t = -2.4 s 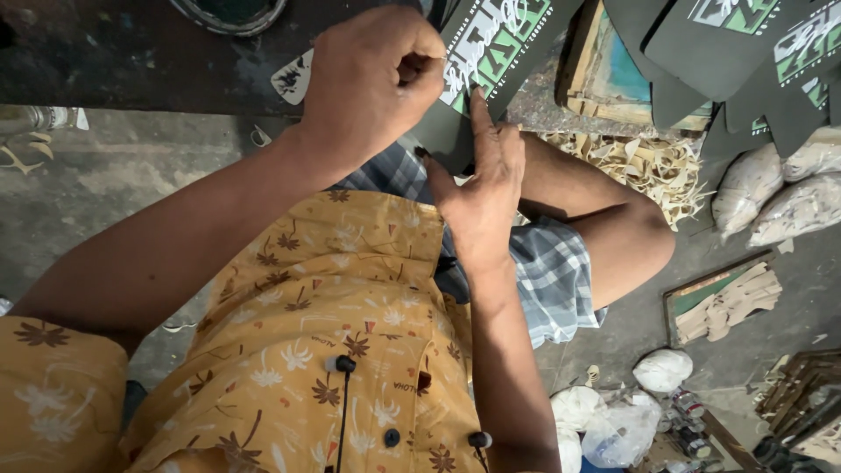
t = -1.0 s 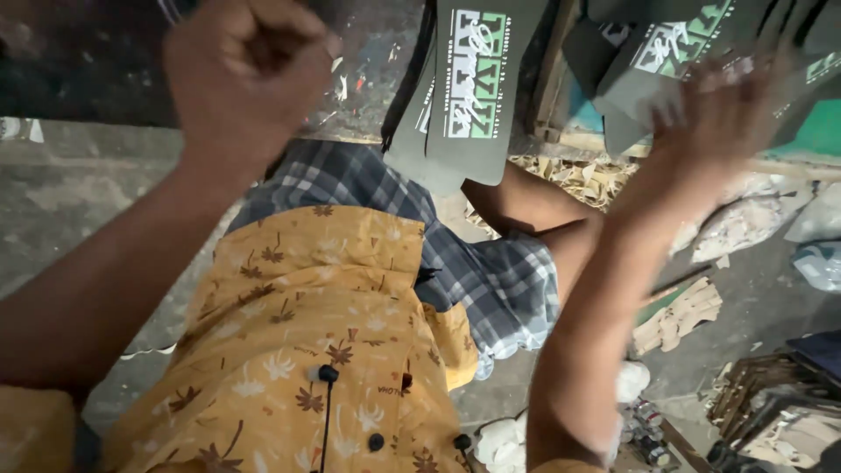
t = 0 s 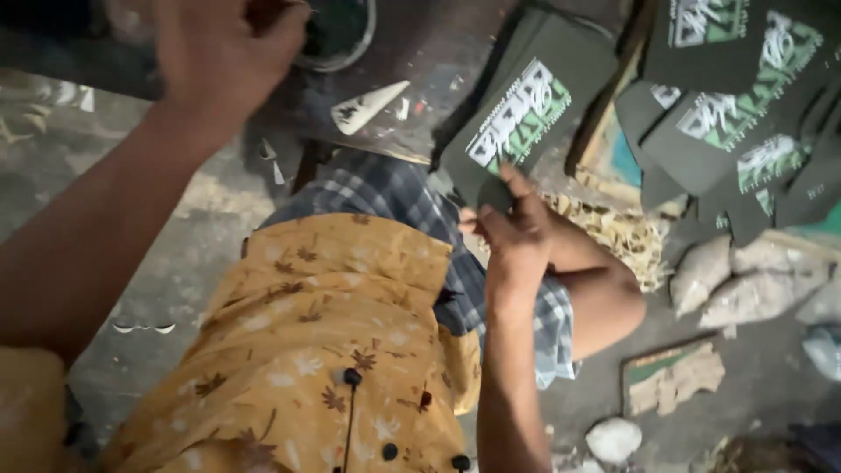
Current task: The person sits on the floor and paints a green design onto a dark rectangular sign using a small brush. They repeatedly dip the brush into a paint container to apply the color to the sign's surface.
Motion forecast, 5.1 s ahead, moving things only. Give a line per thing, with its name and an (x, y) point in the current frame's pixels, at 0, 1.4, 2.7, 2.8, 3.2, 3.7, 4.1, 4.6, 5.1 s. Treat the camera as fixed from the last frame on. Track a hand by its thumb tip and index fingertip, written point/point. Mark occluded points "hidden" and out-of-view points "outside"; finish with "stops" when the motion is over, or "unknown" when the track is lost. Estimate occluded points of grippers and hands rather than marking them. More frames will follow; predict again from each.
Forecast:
small thin brush: (310, 9) (510, 103) (507, 105) (509, 103) (406, 21) (310, 15) (311, 9) (527, 85) (536, 84)
left hand: (298, 21)/(279, 9) (506, 104)/(496, 99) (496, 101)/(490, 100) (500, 100)/(492, 97) (388, 31)/(385, 26) (299, 21)/(294, 17) (294, 17)/(292, 15) (524, 84)/(515, 76) (524, 80)/(518, 82)
right hand: (487, 210)/(504, 166) (477, 216)/(498, 172) (477, 219)/(494, 170) (476, 219)/(494, 170) (471, 223)/(488, 176) (472, 223)/(490, 179) (475, 222)/(493, 181) (473, 223)/(493, 174) (476, 221)/(495, 173)

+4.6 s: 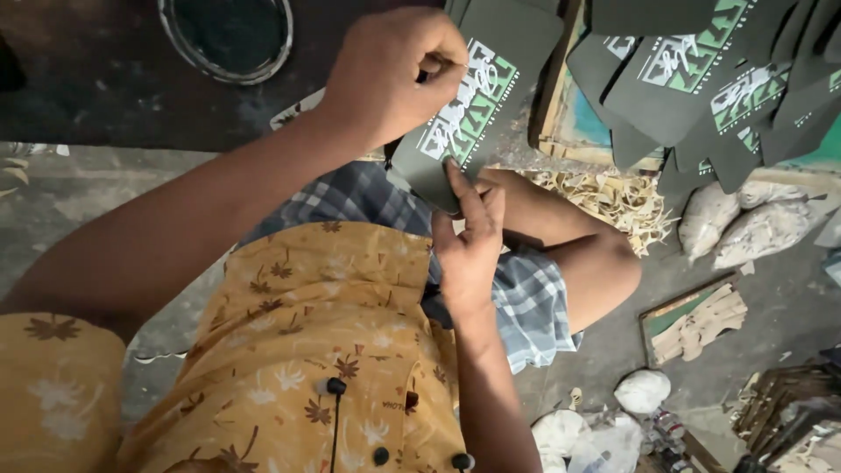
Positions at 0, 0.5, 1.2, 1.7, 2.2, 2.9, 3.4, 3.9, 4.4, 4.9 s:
small thin brush: (467, 67) (476, 64) (369, 25) (239, 47) (456, 72) (510, 63) (501, 58) (441, 119) stops
dark sign with green and white print: (468, 104) (473, 100) (462, 106) (456, 116) (472, 107) (477, 107) (474, 107) (480, 86) stops
left hand: (464, 67)/(451, 60) (464, 62)/(456, 65) (356, 34)/(351, 30) (228, 51)/(220, 47) (453, 73)/(442, 62) (504, 59)/(498, 60) (498, 56)/(486, 63) (442, 118)/(433, 119) stops

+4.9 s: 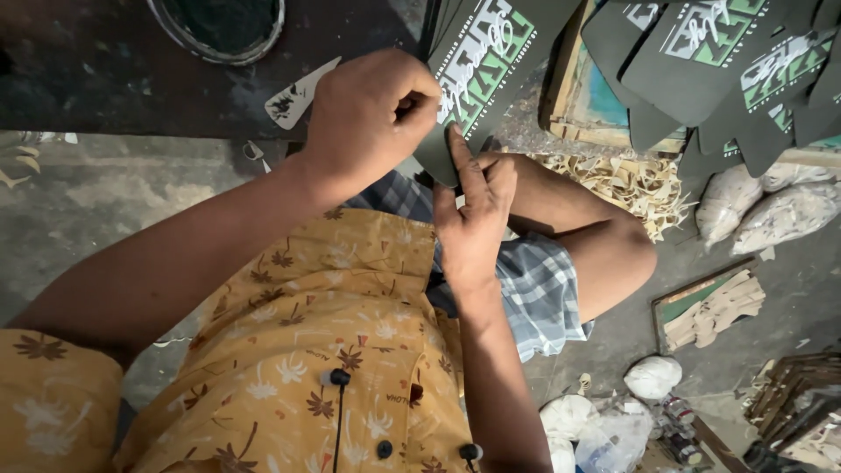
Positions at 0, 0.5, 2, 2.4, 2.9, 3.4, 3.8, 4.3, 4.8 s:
small thin brush: (442, 101) (435, 79) (435, 75) (437, 71) (418, 65) (266, 5) (248, 110) (264, 95) (327, 107)
dark sign with green and white print: (481, 63) (480, 62) (481, 65) (480, 62) (481, 58) outside outside stops
white paint-stained triangular scrap: (296, 99) (296, 99) (296, 99) (296, 99) (296, 99) (296, 99) (296, 99) (276, 99) (342, 100)
left hand: (436, 95)/(425, 97) (434, 78)/(417, 77) (433, 69)/(421, 68) (434, 68)/(420, 66) (413, 69)/(402, 63) (260, 19)/outside (243, 115)/(230, 99) (264, 105)/(250, 89) (307, 106)/(305, 94)
right hand: (444, 191)/(456, 132) (443, 189)/(455, 129) (445, 189)/(456, 128) (444, 192)/(454, 130) (442, 198)/(468, 134) outside (414, 220)/(412, 173) (327, 106)/(311, 83) (353, 144)/(346, 101)

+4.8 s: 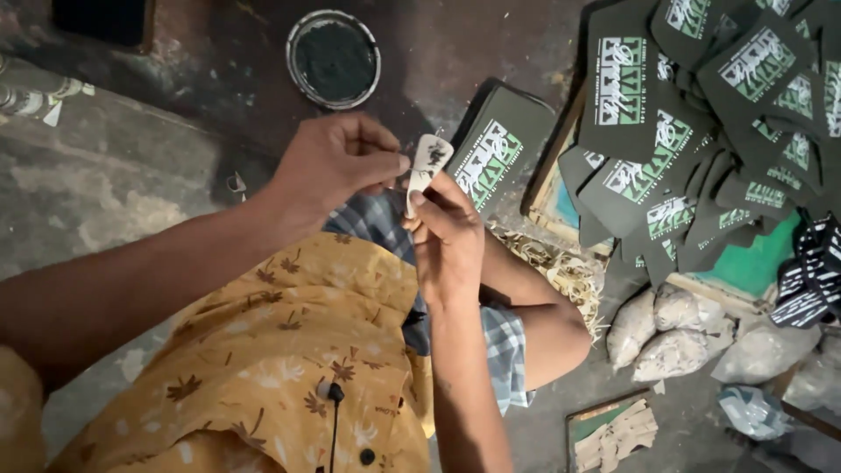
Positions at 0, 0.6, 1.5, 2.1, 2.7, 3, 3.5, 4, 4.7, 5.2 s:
small thin brush: (413, 168) (421, 188) (342, 61) (355, 73) (506, 153) (489, 160) (494, 168) (493, 173) (490, 173) (487, 178)
dark sign with green and white print: (490, 160) (490, 160) (494, 172) (490, 182) stops
white paint-stained triangular scrap: (427, 167) (459, 219) (448, 109) stops
left hand: (401, 164)/(397, 154) (414, 183)/(396, 183) (337, 66)/(330, 53) (354, 75)/(347, 66) (496, 156)/(500, 149) (485, 168)/(488, 152) (491, 170)/(495, 160) (488, 175)/(492, 166) stops
right hand: (418, 199)/(421, 167) (439, 234)/(451, 212) (478, 247)/(488, 231) (473, 259)/(501, 240) (468, 246)/(497, 229) (467, 242)/(503, 224) (471, 231)/(505, 220) stops

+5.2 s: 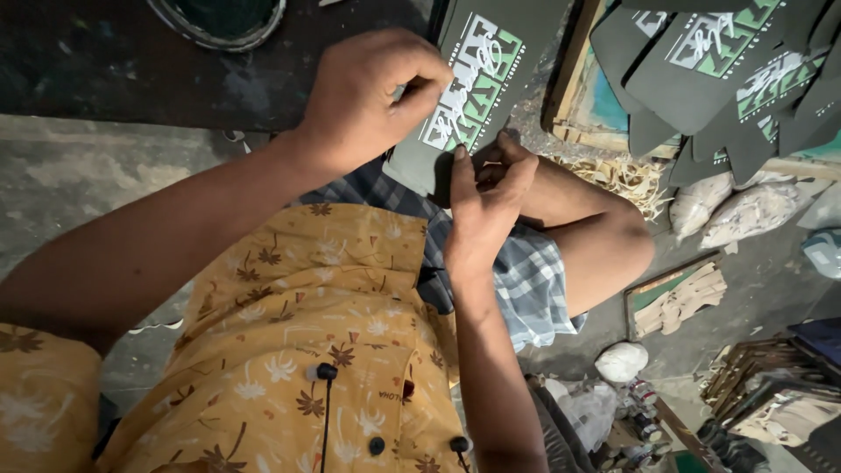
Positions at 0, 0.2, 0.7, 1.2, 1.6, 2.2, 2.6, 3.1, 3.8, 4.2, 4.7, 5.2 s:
small thin brush: (449, 84) (448, 76) (449, 81) (441, 90) (441, 84) (446, 87) (445, 79) (449, 76) (478, 57) (482, 42) (523, 48) (522, 48)
left hand: (444, 84)/(445, 71) (445, 78)/(443, 70) (441, 83)/(441, 72) (437, 91)/(435, 83) (437, 85)/(436, 74) (440, 91)/(438, 84) (441, 80)/(440, 72) (446, 74)/(440, 73) (474, 52)/(469, 53) (478, 41)/(469, 45) (514, 42)/(511, 43) (512, 43)/(506, 50)

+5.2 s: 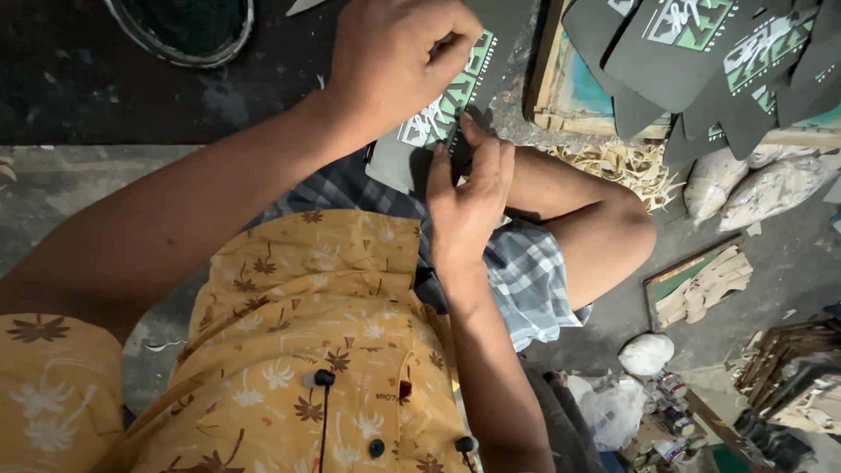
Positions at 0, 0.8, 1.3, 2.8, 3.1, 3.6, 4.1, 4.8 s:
small thin brush: (478, 37) outside (174, 13) (405, 105) (403, 103) (405, 106) (281, 52) (169, 22)
dark sign with green and white print: (447, 89) (430, 92) (436, 93) (445, 66) (444, 66) (443, 66) (437, 73) (431, 75)
left hand: (468, 33)/(462, 40) outside (171, 24)/(166, 22) (399, 99)/(392, 98) (401, 101)/(392, 97) (402, 101)/(392, 100) (272, 52)/(264, 51) (159, 29)/(154, 24)
right hand: (443, 151)/(466, 121) (424, 186)/(451, 137) (422, 213)/(446, 142) (409, 188)/(431, 132) (407, 188)/(431, 132) (409, 190)/(430, 133) (410, 194)/(428, 140) (409, 196)/(425, 142)

